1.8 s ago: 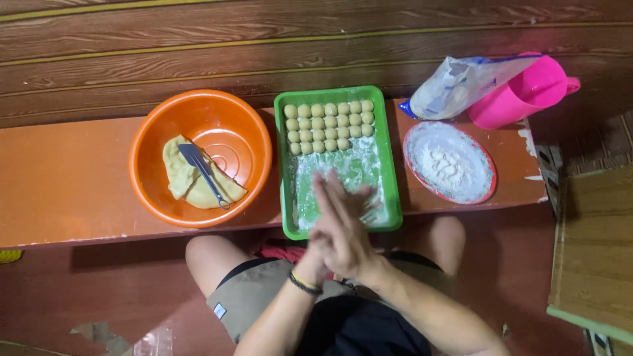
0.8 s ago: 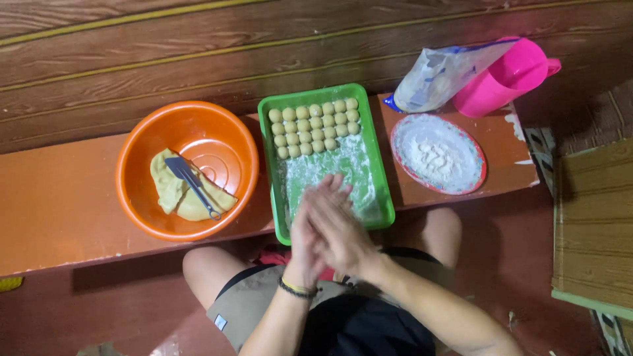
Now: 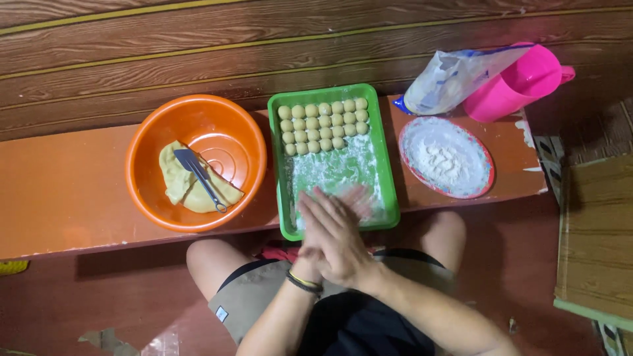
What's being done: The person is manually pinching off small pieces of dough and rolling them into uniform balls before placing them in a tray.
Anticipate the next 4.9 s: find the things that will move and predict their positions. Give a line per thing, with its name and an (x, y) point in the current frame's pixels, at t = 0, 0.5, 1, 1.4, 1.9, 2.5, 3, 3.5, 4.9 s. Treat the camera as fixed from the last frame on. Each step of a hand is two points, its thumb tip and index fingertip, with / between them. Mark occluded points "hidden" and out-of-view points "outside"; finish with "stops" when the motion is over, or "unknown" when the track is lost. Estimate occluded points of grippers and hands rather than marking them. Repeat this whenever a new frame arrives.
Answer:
small pale yellow dough piece: hidden hidden hidden hidden (426, 144) (386, 158) hidden hidden hidden
left hand: (337, 211)/(352, 185) (324, 208)/(344, 194) (308, 205)/(345, 191) (339, 196)/(354, 189) (347, 200)/(349, 187) (331, 184)/(345, 178) (294, 175)/(325, 154) (318, 185)/(345, 176) (311, 182)/(339, 171)
right hand: (306, 240)/(303, 195) (312, 214)/(313, 171) (294, 251)/(295, 205) (356, 211)/(352, 196) (424, 149)/(429, 140) (393, 161)/(393, 149) (297, 223)/(292, 181) (312, 195)/(312, 158) (311, 217)/(308, 179)

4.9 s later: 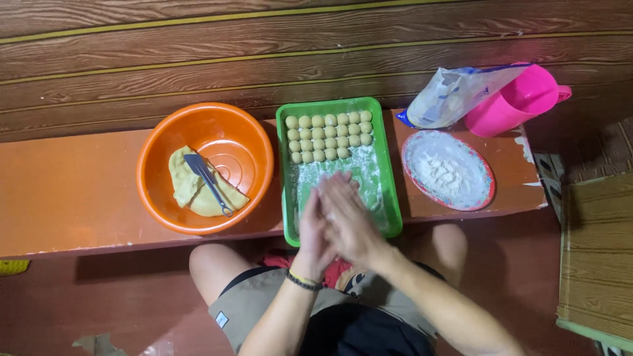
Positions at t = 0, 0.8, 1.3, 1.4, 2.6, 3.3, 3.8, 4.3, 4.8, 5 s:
small pale yellow dough piece: hidden hidden (324, 208) (323, 209) (331, 206) (350, 197) (349, 204) stops
left hand: (319, 187)/(347, 178) (307, 194)/(349, 188) (340, 200)/(341, 198) (342, 201)/(342, 201) (328, 185)/(340, 172) (351, 205)/(348, 190) (350, 208)/(347, 199) (350, 216)/(346, 204) (337, 209)/(337, 198) (332, 207)/(333, 197)
right hand: (320, 220)/(318, 184) (308, 227)/(309, 188) (357, 195)/(358, 170) (360, 198)/(360, 174) (337, 212)/(337, 192) (356, 204)/(352, 184) (352, 212)/(348, 198) (351, 215)/(349, 197) (363, 210)/(356, 196) (366, 206)/(361, 194)

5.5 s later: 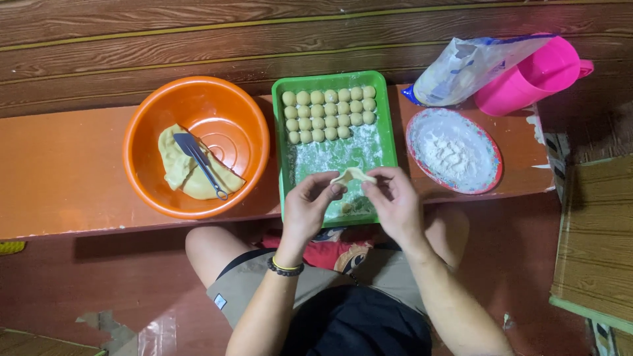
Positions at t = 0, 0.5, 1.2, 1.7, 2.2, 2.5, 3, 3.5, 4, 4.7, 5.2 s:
small pale yellow dough piece: (353, 174) (353, 179) (349, 185) (348, 176) (352, 176) (343, 187) (347, 188) (352, 184) (353, 172) (348, 189) (346, 193)
left hand: (340, 187)/(337, 172) (335, 189)/(331, 168) (340, 192)/(338, 178) (333, 185)/(326, 172) (340, 187)/(334, 166) (351, 193)/(349, 180) (346, 196)/(344, 183) (338, 193)/(335, 178) (351, 190)/(347, 172) (352, 197)/(348, 181) (353, 201)/(349, 187)
right hand: (364, 185)/(367, 173) (365, 185)/(363, 172) (365, 188)/(361, 175) (366, 183)/(368, 170) (357, 188)/(360, 173) (355, 193)/(350, 184) (356, 194)/(354, 182) (366, 185)/(369, 171) (352, 187)/(362, 176) (358, 197)/(356, 181) (356, 203)/(357, 189)

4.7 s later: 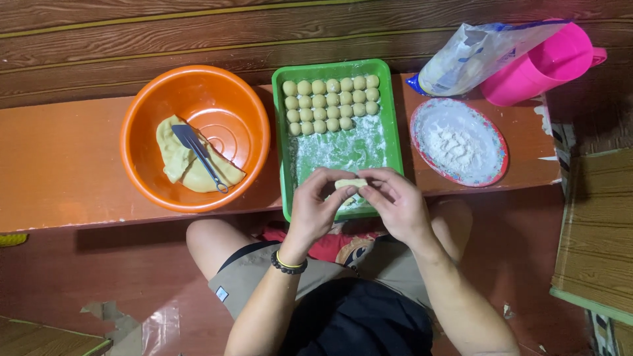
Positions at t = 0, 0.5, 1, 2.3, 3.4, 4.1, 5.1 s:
small pale yellow dough piece: (351, 183) (348, 187) (352, 182) (347, 183) (347, 168) (346, 181) (348, 171)
left hand: (355, 190)/(351, 175) (356, 195)/(352, 181) (340, 185)/(338, 172) (347, 191)/(345, 176) (336, 178)/(326, 164) (349, 189)/(343, 165) (343, 179)/(337, 167)
right hand: (361, 191)/(359, 174) (359, 197)/(360, 183) (371, 183)/(371, 169) (358, 188)/(358, 171) (365, 179)/(369, 168) (354, 186)/(354, 172) (358, 183)/(362, 169)

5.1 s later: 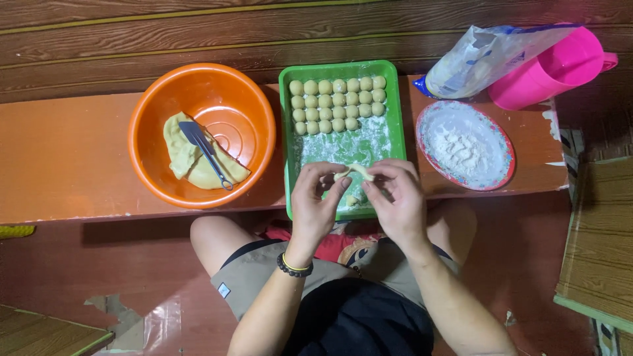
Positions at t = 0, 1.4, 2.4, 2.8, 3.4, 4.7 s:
small pale yellow dough piece: (354, 170) (353, 184) (354, 166) (351, 171) (360, 176) (358, 172)
left hand: (349, 178)/(343, 166) (354, 190)/(349, 174) (339, 177)/(335, 164) (353, 183)/(345, 165) (359, 190)/(354, 172) (354, 179)/(348, 161)
right hand: (364, 182)/(368, 168) (358, 193)/(357, 176) (377, 175)/(376, 162) (368, 181)/(368, 160) (363, 182)/(362, 167) (369, 181)/(370, 155)

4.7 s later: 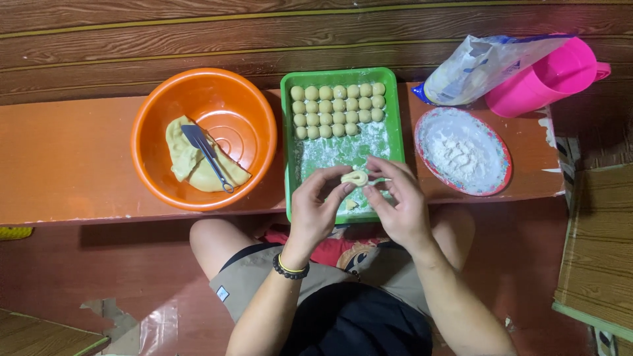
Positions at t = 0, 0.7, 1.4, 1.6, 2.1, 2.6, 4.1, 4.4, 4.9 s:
left hand: (352, 185)/(346, 167) (346, 189)/(343, 172) (353, 185)/(341, 162) (355, 191)/(351, 169) (289, 165)/(306, 164) (309, 172)/(349, 158) (304, 174)/(340, 154) (306, 173)/(331, 146) (312, 218)/(331, 162)
right hand: (366, 186)/(367, 162) (366, 188)/(366, 173) (365, 196)/(366, 165) (359, 191)/(362, 168) (340, 197)/(334, 180) (333, 207)/(328, 146) (309, 239)/(308, 181) (312, 235)/(313, 175) (315, 243)/(319, 179)

